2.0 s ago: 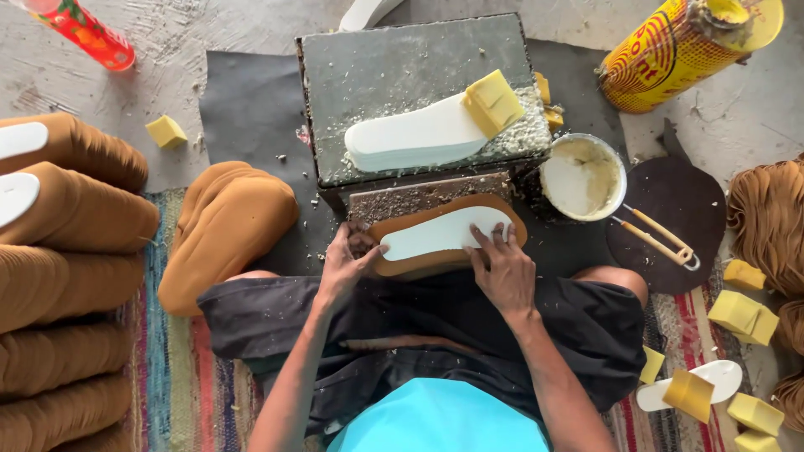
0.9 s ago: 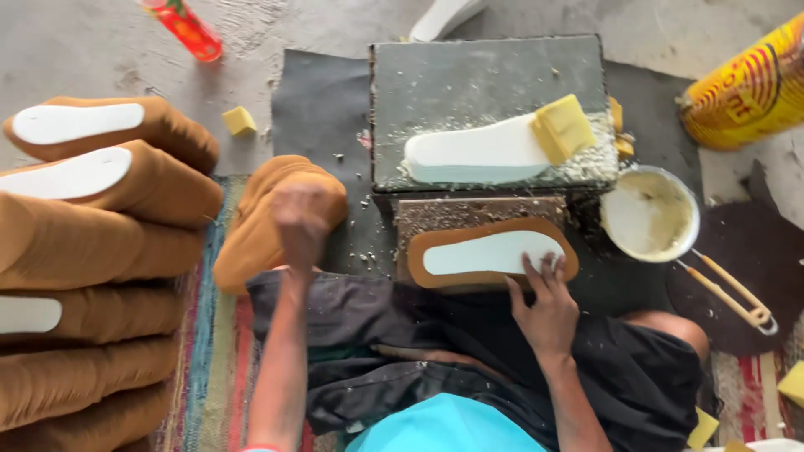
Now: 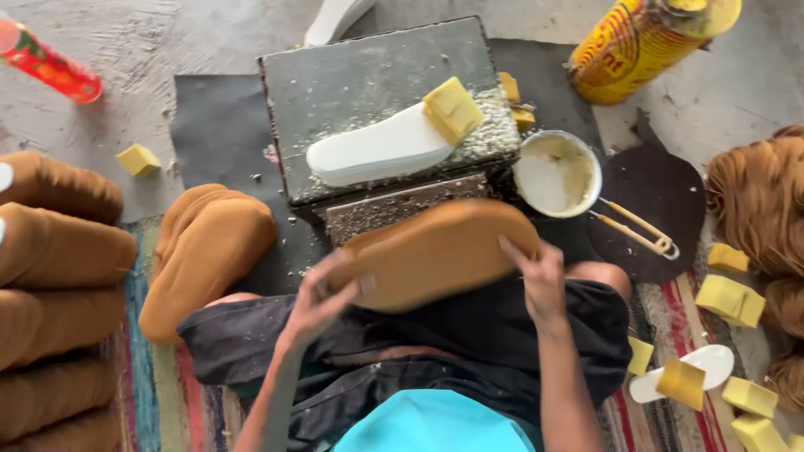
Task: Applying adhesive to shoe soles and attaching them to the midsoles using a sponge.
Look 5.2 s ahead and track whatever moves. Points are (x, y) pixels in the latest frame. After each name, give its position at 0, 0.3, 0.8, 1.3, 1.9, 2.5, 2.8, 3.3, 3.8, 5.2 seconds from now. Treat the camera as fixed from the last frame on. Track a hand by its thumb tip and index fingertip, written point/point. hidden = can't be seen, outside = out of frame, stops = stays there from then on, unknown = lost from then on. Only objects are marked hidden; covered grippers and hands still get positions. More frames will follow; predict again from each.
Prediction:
yellow glue sponge: (452, 110) (452, 110) (452, 110) (452, 110) (452, 110) (575, 172) (552, 183) (389, 136) (449, 87) (524, 125)
left hand: (363, 299)/(361, 277) (360, 276)/(356, 256) (342, 237)/(341, 230) (370, 223)/(365, 231) (314, 225)/(309, 210) (336, 182)/(326, 162) (322, 191)/(329, 169) (315, 190)/(337, 171) (323, 194)/(332, 176) (307, 171)/(313, 161)
right hand: (501, 249)/(497, 240) (484, 244)/(485, 235) (423, 300)/(427, 287) (401, 297)/(398, 276) (470, 268)/(475, 282) (568, 187)/(593, 173) (554, 190)/(568, 170) (413, 160)/(393, 134) (449, 115)/(445, 96) (509, 148)/(522, 120)

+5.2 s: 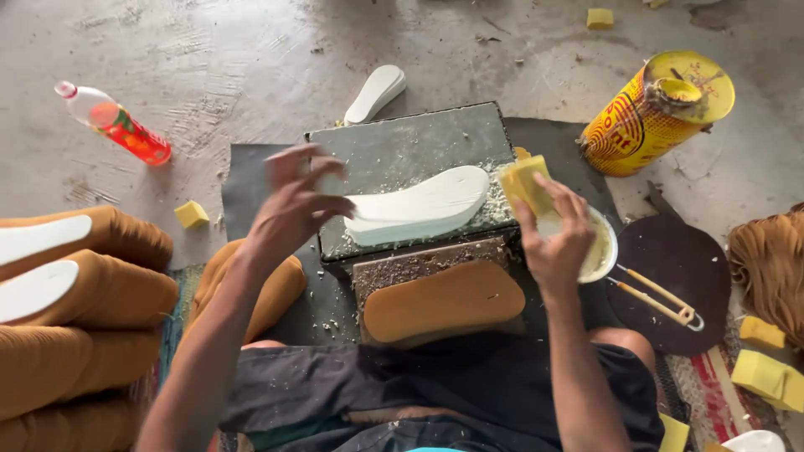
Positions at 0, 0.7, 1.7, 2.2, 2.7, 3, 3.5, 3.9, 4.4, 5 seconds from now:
yellow glue sponge: (526, 185) (470, 181) stops
white foam midsole: (418, 201) (378, 330) (438, 292) (443, 294) (447, 293) (438, 296) stops
brown sole sheet: (260, 291) (260, 291) (260, 291) (260, 291) (260, 291) (260, 291) (260, 291) (260, 291) (226, 303) (398, 368)
left hand: (340, 220)/(346, 211) (306, 346)/(302, 339) (380, 307)/(365, 295) (388, 310)/(373, 295) (391, 312)/(379, 285) (397, 328)/(381, 270) (378, 341)/(361, 262) (225, 268)/(218, 257) (229, 279)/(222, 279) (364, 395)/(373, 350)
right hand: (514, 204)/(525, 181) (452, 306)/(455, 282) (492, 292)/(494, 284) (460, 309)/(465, 280) (456, 310)/(461, 282) (484, 332)/(481, 320) (421, 449)/(416, 445) (419, 407)/(412, 401) (440, 385)/(435, 380) (458, 355)/(456, 340)

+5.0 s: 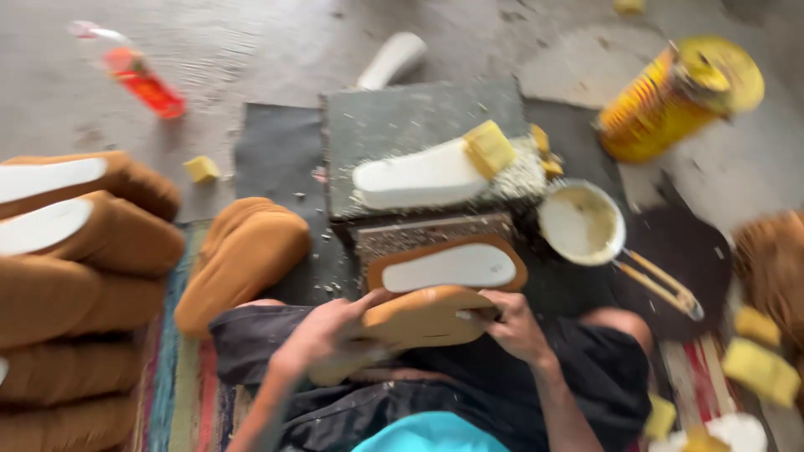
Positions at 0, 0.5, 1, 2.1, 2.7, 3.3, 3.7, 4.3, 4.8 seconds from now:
yellow glue sponge: (489, 149) (489, 149) (489, 149) (489, 149) (606, 215) (596, 189) (450, 147) (478, 122) (371, 164)
brown sole sheet: (408, 323) (454, 250) (452, 253) (460, 259) stops
left hand: (372, 350)/(383, 307) (382, 262)/(381, 239) (369, 274)/(366, 252) (383, 180)/(393, 167) (380, 184)/(381, 169) (375, 190)/(374, 170) (374, 195)/(383, 178) (373, 202)/(388, 187) (472, 145)/(520, 108)
right hand: (468, 318)/(467, 304) (513, 252)/(516, 242) (508, 255)/(516, 246) (550, 223)/(560, 226) (604, 222)/(627, 208) (598, 206)/(605, 198) (449, 178)/(445, 157) (485, 141)/(473, 124) (393, 200)/(396, 179)

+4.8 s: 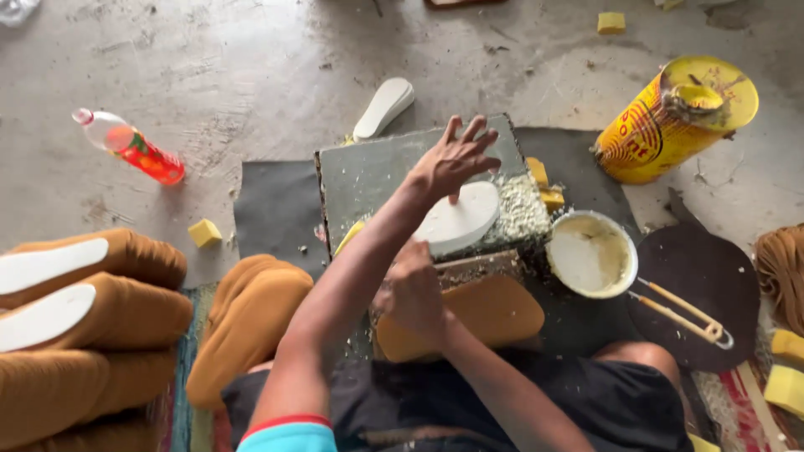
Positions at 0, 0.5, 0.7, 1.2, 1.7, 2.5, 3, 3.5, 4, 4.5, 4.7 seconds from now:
yellow glue sponge: (352, 239) (389, 241) (472, 224) (525, 177) (468, 194) stops
white foam midsole: (436, 217) (436, 217) (436, 217) (436, 217) (365, 305) (450, 313) (452, 318) (458, 318) (459, 319) (435, 314) (435, 314)
brown sole sheet: (249, 330) (249, 330) (249, 330) (249, 330) (249, 330) (249, 330) (249, 330) (249, 330) (249, 330) (249, 330) (217, 329)
left hand: (455, 199)/(499, 161) (349, 266)/(357, 242) (350, 257)/(352, 248) (343, 244)/(350, 240) (267, 347)/(263, 332) (379, 330)/(363, 305) (390, 331)/(374, 312) (397, 333)/(380, 316) (391, 345)/(399, 310) (231, 300)/(215, 296) (226, 300)/(221, 297)
right hand: (378, 270)/(379, 249) (403, 266)/(391, 240) (478, 245)/(475, 220) (517, 190)/(533, 167) (454, 271)/(463, 238) (516, 308)/(531, 299) (506, 331)/(496, 318) (480, 332)/(477, 307) (489, 343)/(483, 316) outside outside/(442, 443)

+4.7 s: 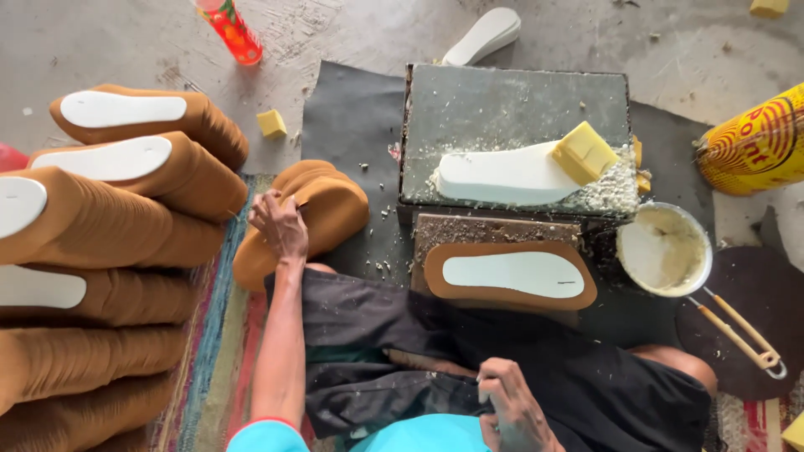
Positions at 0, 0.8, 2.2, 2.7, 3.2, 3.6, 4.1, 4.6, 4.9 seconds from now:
yellow glue sponge: (583, 153) (583, 153) (694, 233) (673, 249) (685, 232) (606, 152) (638, 139) (483, 216) (544, 183)
brown sole sheet: (306, 223) (561, 279) (575, 275) stops
left hand: (299, 205)/(295, 201) (456, 278)/(458, 257) (450, 198)/(462, 188) (451, 197)/(465, 183) (447, 191)/(470, 185) (443, 193)/(472, 186) (460, 189)/(469, 177) (557, 163)/(625, 123) (455, 192)/(474, 171)
right hand: (491, 415)/(482, 397) (595, 292)/(596, 281) (686, 251)/(705, 250) (669, 264)/(686, 257) (677, 238)/(694, 222) (590, 178)/(585, 161) (610, 157)/(620, 140) (467, 235)/(471, 212) (534, 214)/(538, 185)

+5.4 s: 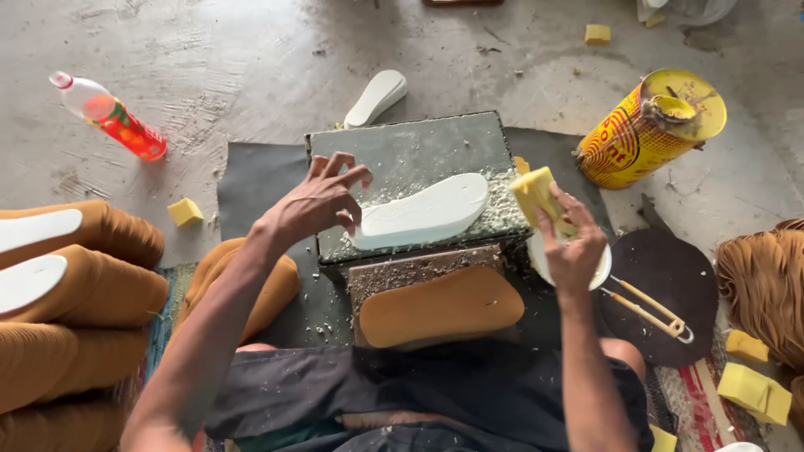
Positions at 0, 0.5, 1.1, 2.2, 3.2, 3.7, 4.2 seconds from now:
yellow glue sponge: (540, 200) (471, 186) stops
white foam midsole: (421, 208) (341, 254) (433, 302) (441, 298) (445, 305) stops
brown sole sheet: (251, 295) (251, 295) (251, 295) (251, 295) (251, 295) (275, 311) (467, 359)
left hand: (355, 234)/(357, 227) (268, 297)/(265, 278) (353, 318)/(331, 287) (380, 309)/(362, 295) (320, 301)/(323, 289) (279, 312)/(288, 299) (353, 383)/(360, 350)
right hand: (538, 211)/(551, 185) (445, 240)/(458, 201) (497, 301)/(506, 287) (457, 316)/(465, 294) (548, 331)/(531, 322) (467, 357)/(492, 320) (497, 335)/(497, 319)

